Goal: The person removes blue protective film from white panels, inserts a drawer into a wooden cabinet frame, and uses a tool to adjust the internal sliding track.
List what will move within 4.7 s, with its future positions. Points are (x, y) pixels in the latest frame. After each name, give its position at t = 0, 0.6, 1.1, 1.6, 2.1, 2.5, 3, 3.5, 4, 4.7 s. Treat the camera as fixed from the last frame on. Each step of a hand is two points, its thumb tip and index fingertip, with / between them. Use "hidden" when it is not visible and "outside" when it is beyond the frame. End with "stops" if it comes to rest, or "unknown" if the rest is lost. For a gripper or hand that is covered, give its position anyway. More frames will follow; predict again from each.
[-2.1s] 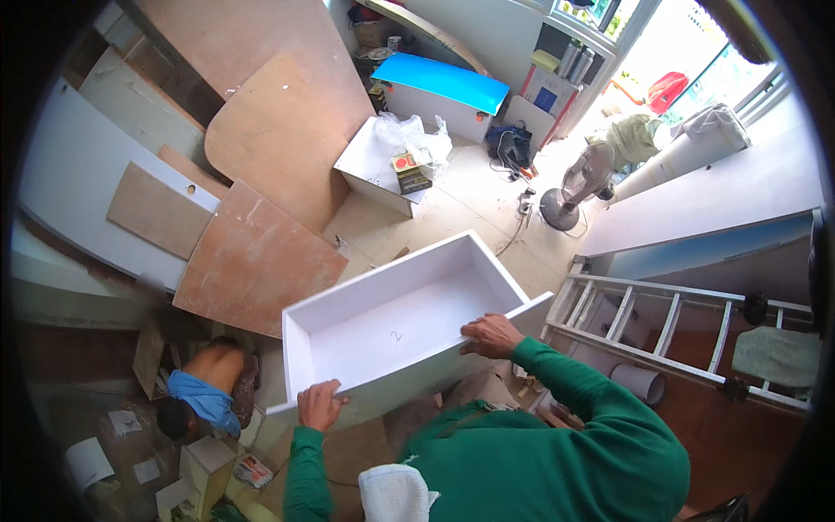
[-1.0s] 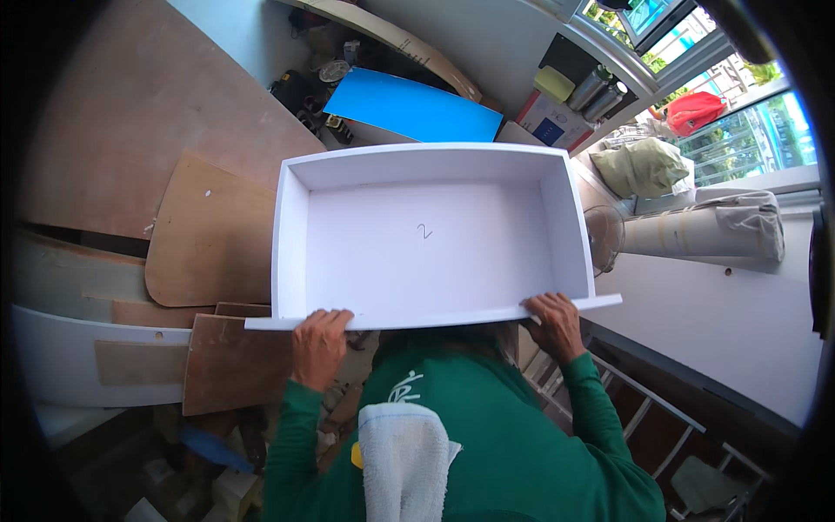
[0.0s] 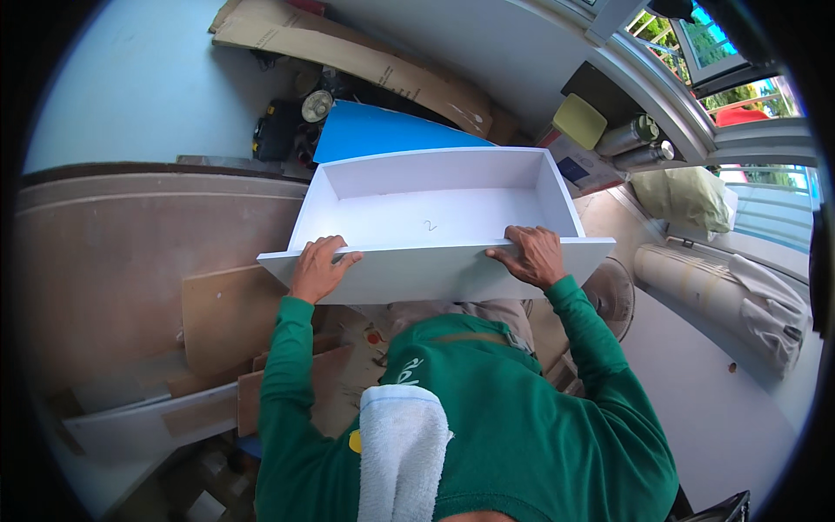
white wooden drawer marked 2: (434, 224) (388, 183) (377, 150) (369, 132) (389, 120) (395, 125) (368, 160) (368, 160) (368, 160) hidden
left hand: (359, 256)/(341, 252) (330, 161)/(321, 162) (344, 93)/(333, 96) (321, 160)/(322, 163) (336, 140)/(337, 143) (393, 224)/(389, 220) (493, 352)/(486, 351) (460, 385)/(455, 382) (528, 409)/(526, 407) (491, 438)/(490, 435)
right hand: (489, 253)/(515, 244) (440, 170)/(467, 174) (437, 108)/(460, 118) (452, 92)/(472, 99) (454, 82)/(483, 96) (440, 83)/(457, 75) (462, 133)/(446, 118) (462, 275)/(457, 273) (438, 314)/(435, 312) (363, 421)/(363, 419)

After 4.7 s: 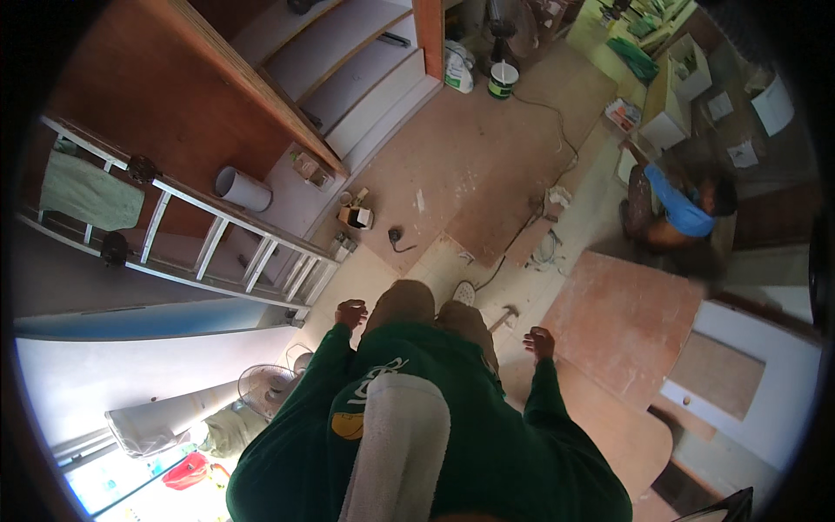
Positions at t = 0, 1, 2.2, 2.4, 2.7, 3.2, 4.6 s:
left hand: (364, 305)/(366, 302) (389, 172)/(394, 177) (423, 81)/(426, 81) (404, 59)/(405, 64) (392, 49)/(391, 54) (392, 42)/(391, 45) (394, 43)/(391, 45)
right hand: (530, 331)/(531, 328) (518, 164)/(518, 166) (511, 109)/(510, 112) (483, 98)/(483, 100) (455, 102)/(454, 100) (447, 98)/(448, 97) (441, 100)/(438, 99)

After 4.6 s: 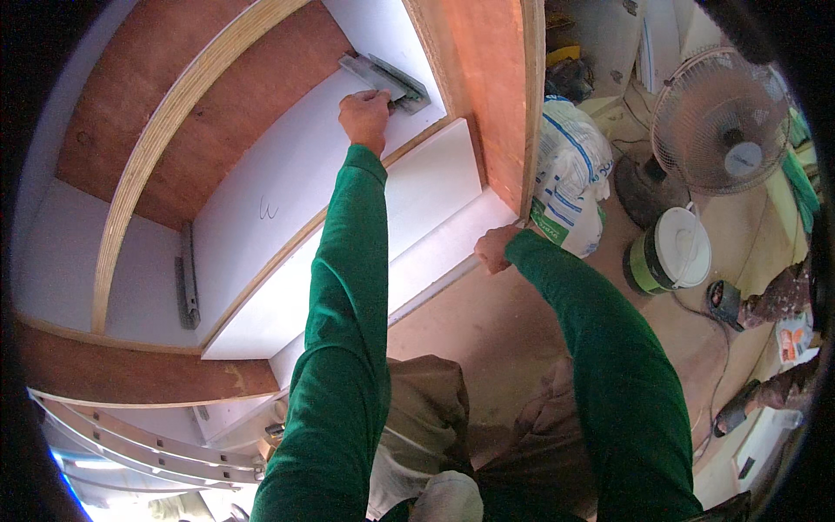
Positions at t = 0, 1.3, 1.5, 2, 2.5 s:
left hand: (384, 92)/(381, 95) (404, 103)/(401, 105) stops
right hand: (497, 270)/(492, 261) (500, 263)/(495, 253) (489, 254)/(489, 246) (457, 127)/(466, 125) (450, 116)/(463, 117)

